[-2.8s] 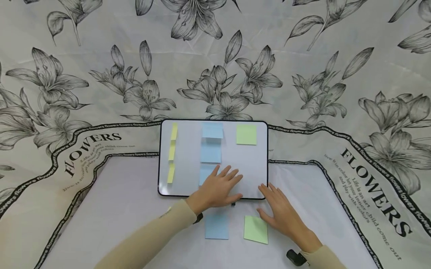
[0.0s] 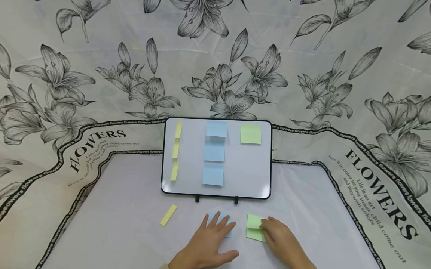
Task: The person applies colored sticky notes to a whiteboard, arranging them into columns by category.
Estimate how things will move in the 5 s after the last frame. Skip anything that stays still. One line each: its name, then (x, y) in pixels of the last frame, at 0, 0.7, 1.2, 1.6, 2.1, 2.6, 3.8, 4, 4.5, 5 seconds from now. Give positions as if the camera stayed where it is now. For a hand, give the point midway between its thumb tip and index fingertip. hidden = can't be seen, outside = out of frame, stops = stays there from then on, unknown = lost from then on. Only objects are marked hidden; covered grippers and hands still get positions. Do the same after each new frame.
green square sticky note: (255, 223) (256, 221) (256, 220) (258, 215) (258, 200) (256, 171) (248, 145) (248, 145) (249, 151) (249, 154)
left hand: (243, 234) (264, 248) (266, 247) (267, 248) (265, 249) (265, 250) (262, 249) (262, 249) (261, 247) (256, 235)
right hand: (268, 228) (268, 220) (267, 219) (269, 213) (271, 195) (269, 171) (263, 146) (262, 146) (261, 156) (258, 165)

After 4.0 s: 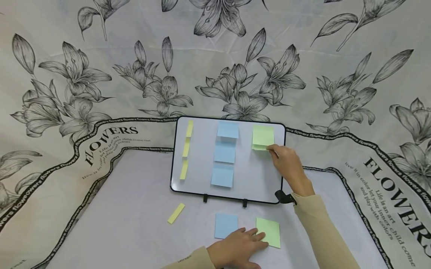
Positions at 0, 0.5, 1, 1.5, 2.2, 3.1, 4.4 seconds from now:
green square sticky note: (261, 148) (261, 153) stops
left hand: (271, 255) (269, 253) (265, 241) (262, 183) (281, 163) (282, 159) (256, 175)
right hand: (275, 149) (273, 159) (269, 168) (265, 174) (263, 179) (263, 181) (268, 180)

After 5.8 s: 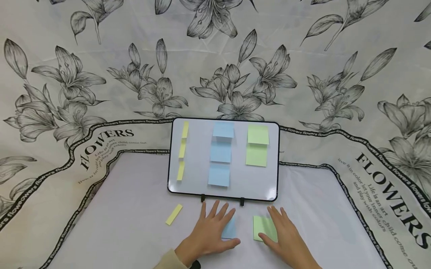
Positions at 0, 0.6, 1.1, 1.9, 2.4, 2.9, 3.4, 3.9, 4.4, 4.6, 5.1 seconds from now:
green square sticky note: (265, 229) (265, 229) (265, 229) (263, 229) (264, 226) (263, 222) (263, 220) (265, 215) (276, 190) (271, 184) (256, 175)
left hand: (244, 223) (249, 239) (250, 241) (260, 250) (266, 254) (268, 251) (271, 252) (270, 251) (270, 251) stops
right hand: (270, 218) (272, 231) (270, 229) (272, 232) (272, 231) (276, 225) (277, 222) (278, 211) (289, 189) (287, 185) (270, 179)

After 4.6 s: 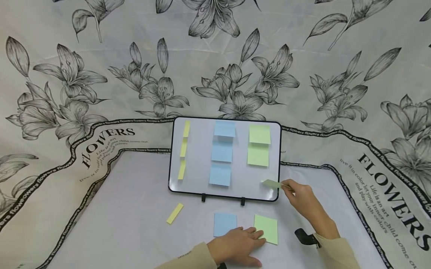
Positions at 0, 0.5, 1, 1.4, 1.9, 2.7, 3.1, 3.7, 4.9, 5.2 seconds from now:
green square sticky note: (272, 184) (257, 175) (255, 174) (256, 173) (256, 178) stops
left hand: (271, 251) (268, 252) (267, 251) (267, 251) (268, 252) (263, 206) (275, 188) (279, 190) (278, 186) (277, 186)
right hand: (288, 186) (271, 179) (269, 177) (270, 177) (268, 182) (261, 195) (260, 198) stops

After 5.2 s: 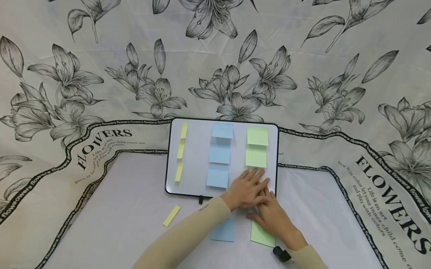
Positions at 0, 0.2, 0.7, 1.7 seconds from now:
left hand: (275, 188) (271, 188) (266, 189) (239, 188)

